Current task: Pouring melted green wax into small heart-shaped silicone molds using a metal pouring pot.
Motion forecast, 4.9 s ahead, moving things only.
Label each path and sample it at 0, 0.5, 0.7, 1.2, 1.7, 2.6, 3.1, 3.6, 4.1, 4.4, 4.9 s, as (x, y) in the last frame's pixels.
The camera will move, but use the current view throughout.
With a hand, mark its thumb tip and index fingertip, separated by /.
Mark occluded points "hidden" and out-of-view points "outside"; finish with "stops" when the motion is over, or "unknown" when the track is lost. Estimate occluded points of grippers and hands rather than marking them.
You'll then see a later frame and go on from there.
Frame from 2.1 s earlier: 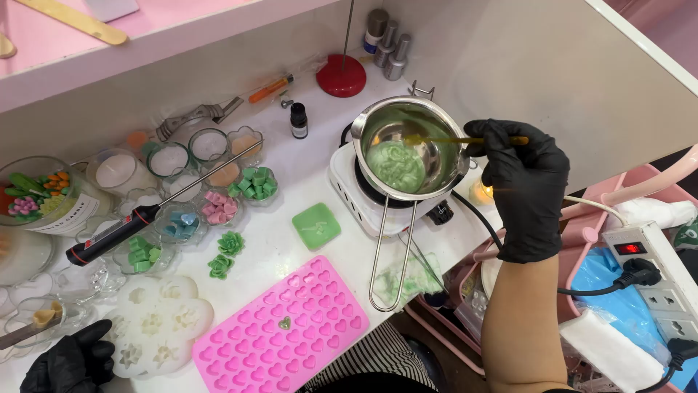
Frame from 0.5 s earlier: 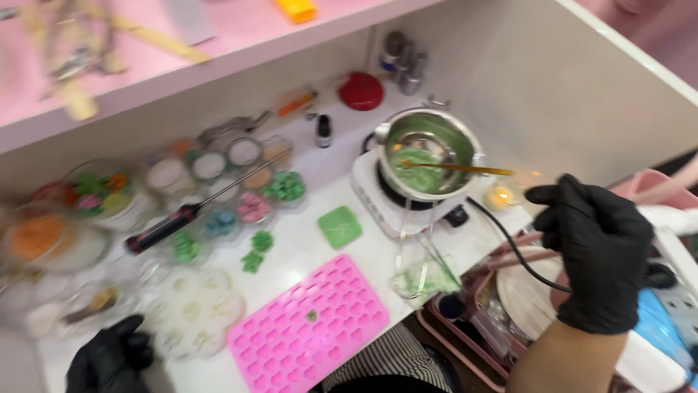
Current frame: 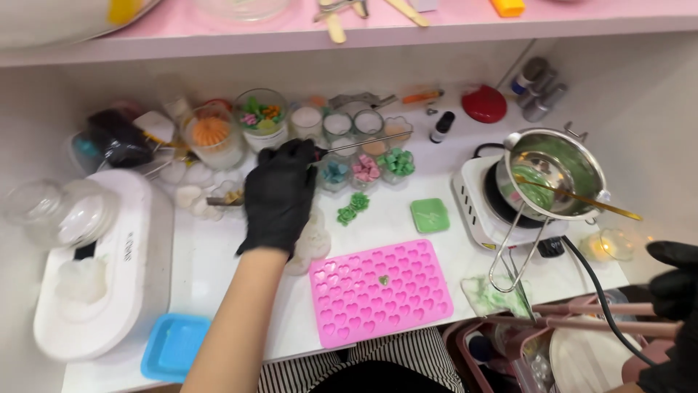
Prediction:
steel pouring pot with wire handle: (551, 177) (551, 177) (551, 177) (551, 177) (551, 177) (551, 177) (551, 177) (551, 177) (580, 193) (593, 191) (586, 189)
black digital probe thermometer: (316, 154) (353, 165) (426, 229) (468, 288) (467, 262) (554, 209) (570, 221) outside outside outside outside
left hand: (311, 168)/(314, 149) (348, 182)/(341, 180) (423, 253)/(422, 235) (442, 262)/(453, 236) (462, 244)/(472, 225) (511, 191)/(528, 174) (543, 200)/(554, 183) (530, 236)/(508, 194) (543, 287)/(535, 261) (552, 290)/(546, 263) (546, 287)/(533, 251)

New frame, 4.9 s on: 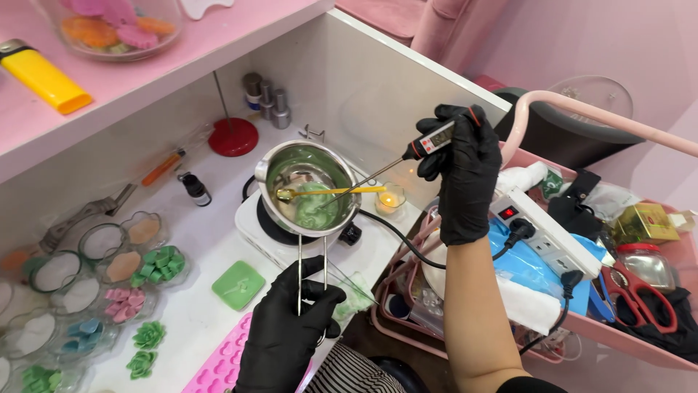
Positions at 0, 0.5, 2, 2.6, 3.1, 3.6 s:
black digital probe thermometer: (438, 139) (437, 135) (553, 239) (488, 321) (504, 320) (512, 318)
green-stained white tissue: (353, 297) (353, 297) (353, 297) (353, 297) (358, 294) (339, 319)
left hand: (340, 295)/(323, 260) (337, 297)/(320, 262) (288, 318)/(303, 298) (337, 343)/(328, 293) (343, 315)/(346, 295) (310, 333)/(310, 292)
right hand: (464, 119)/(444, 110) (462, 115)/(440, 102) (521, 222)/(548, 205) (486, 302)/(489, 307) (505, 305)/(502, 307) (498, 305)/(499, 281)

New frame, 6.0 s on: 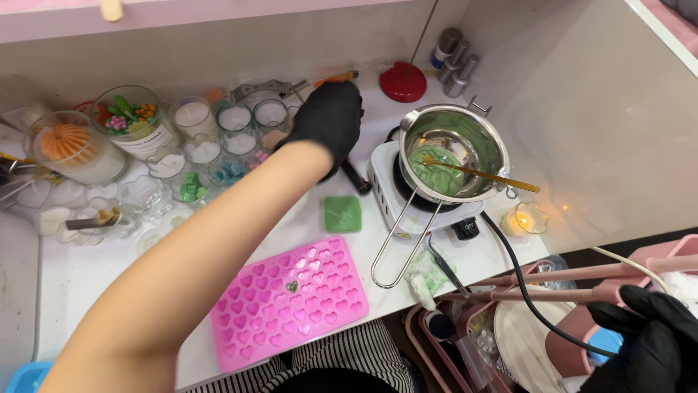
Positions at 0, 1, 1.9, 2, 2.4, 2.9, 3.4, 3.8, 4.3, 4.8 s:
steel pouring pot with wire handle: (453, 154) (461, 176) (360, 203) (342, 208) (285, 246) (263, 260) (212, 267) (212, 268) (219, 264) (229, 263)
long gold spoon: (481, 175) (496, 185) (452, 231) (432, 235) (363, 265) (358, 262) (381, 253) (377, 255) (370, 257) (374, 235)
left hand: (355, 111)/(352, 105) (449, 262)/(456, 273) (338, 332)/(345, 335) (321, 340)/(330, 341) outside/(279, 380) outside/(260, 387) outside outside outside outside

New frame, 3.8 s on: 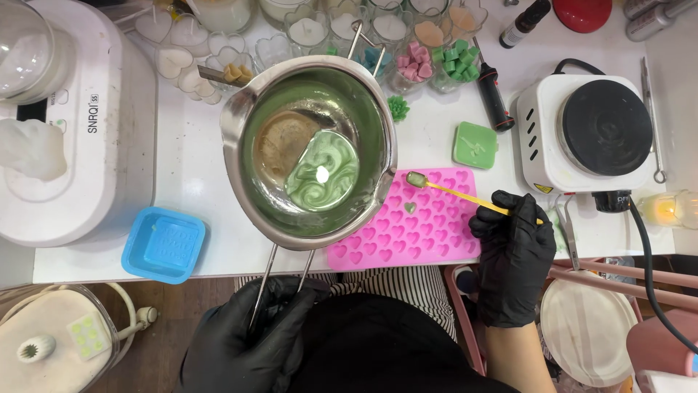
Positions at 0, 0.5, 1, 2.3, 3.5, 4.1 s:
steel pouring pot with wire handle: (312, 152) (319, 150) (327, 153) (317, 138) (333, 140) (369, 147)
long gold spoon: (473, 200) (474, 199) (481, 178) (477, 190) (477, 176) (436, 177)
left hand: (304, 311)/(303, 295) (309, 304)/(312, 285) (312, 306)/(317, 277) (310, 296)/(321, 269) (322, 287)/(330, 262) (336, 306)/(358, 260)
right hand: (527, 205)/(503, 199) (521, 210)/(504, 201) (553, 187)/(522, 187) (540, 186)/(513, 185) (539, 178)/(511, 174) (494, 168)/(471, 168)

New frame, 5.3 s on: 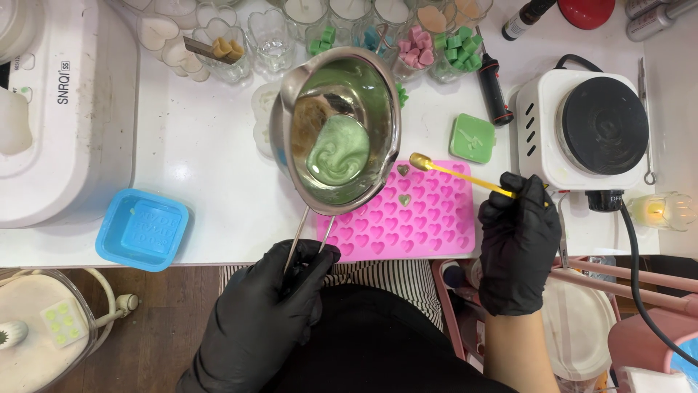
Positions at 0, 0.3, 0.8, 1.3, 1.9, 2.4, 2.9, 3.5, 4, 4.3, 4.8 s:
steel pouring pot with wire handle: (338, 130) (364, 140) (354, 138) (325, 123) (335, 130) (344, 135) (366, 139) (333, 125) (338, 132) (348, 134) (369, 147)
long gold spoon: (478, 182) (450, 172) (459, 180) (470, 188) (470, 188) (476, 178) (434, 172) (478, 191) (476, 197) (475, 180) (433, 183)
left hand: (304, 301)/(334, 252) (324, 303)/(349, 256) (320, 304)/(344, 255) (308, 287)/(322, 245) (303, 302)/(331, 250) (315, 298)/(339, 253) (327, 298)/(348, 259) (306, 294)/(331, 246) (306, 299)/(332, 254) (316, 295)/(339, 253) (333, 295)/(342, 260)
right hand: (539, 189)/(512, 185) (505, 179)/(494, 170) (527, 178)/(499, 176) (527, 192)/(511, 187) (525, 194)/(509, 189) (539, 181)/(512, 177) (490, 172)/(476, 166) (539, 192)/(517, 189) (526, 207)/(522, 200) (535, 184)/(513, 179) (490, 181)/(465, 178)

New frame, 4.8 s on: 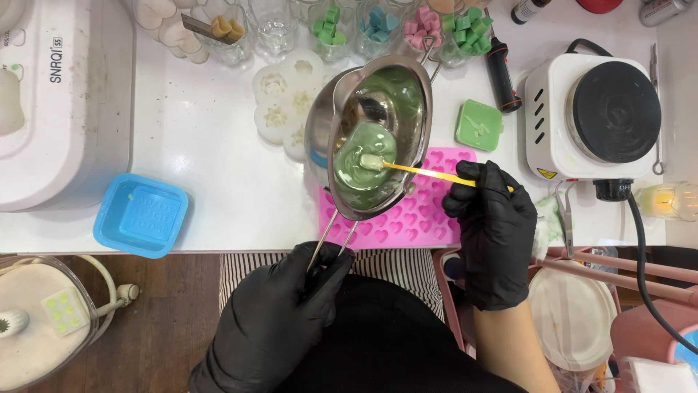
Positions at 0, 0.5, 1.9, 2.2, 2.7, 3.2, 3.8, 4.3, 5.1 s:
steel pouring pot with wire handle: (371, 138) (326, 114) (372, 133) (365, 134) (331, 117) (334, 115) (351, 126) (359, 134) (345, 123)
long gold spoon: (436, 175) (477, 187) (444, 179) (451, 182) (478, 192) (483, 199) (472, 174) (459, 179) (479, 203)
left hand: (334, 289)/(343, 253) (298, 290)/(328, 239) (333, 287)/(342, 245) (324, 291)/(337, 249) (303, 285)/(319, 237) (311, 277)/(317, 234) (311, 290)/(333, 247) (318, 289)/(330, 245) (315, 280)/(319, 241)
right hand: (494, 173)/(469, 170) (536, 187)/(513, 184) (490, 183)/(477, 174) (510, 183)/(484, 179) (530, 197)/(509, 192) (524, 211)/(513, 200) (531, 187)/(517, 178) (516, 183)/(495, 178) (521, 214)/(509, 206)

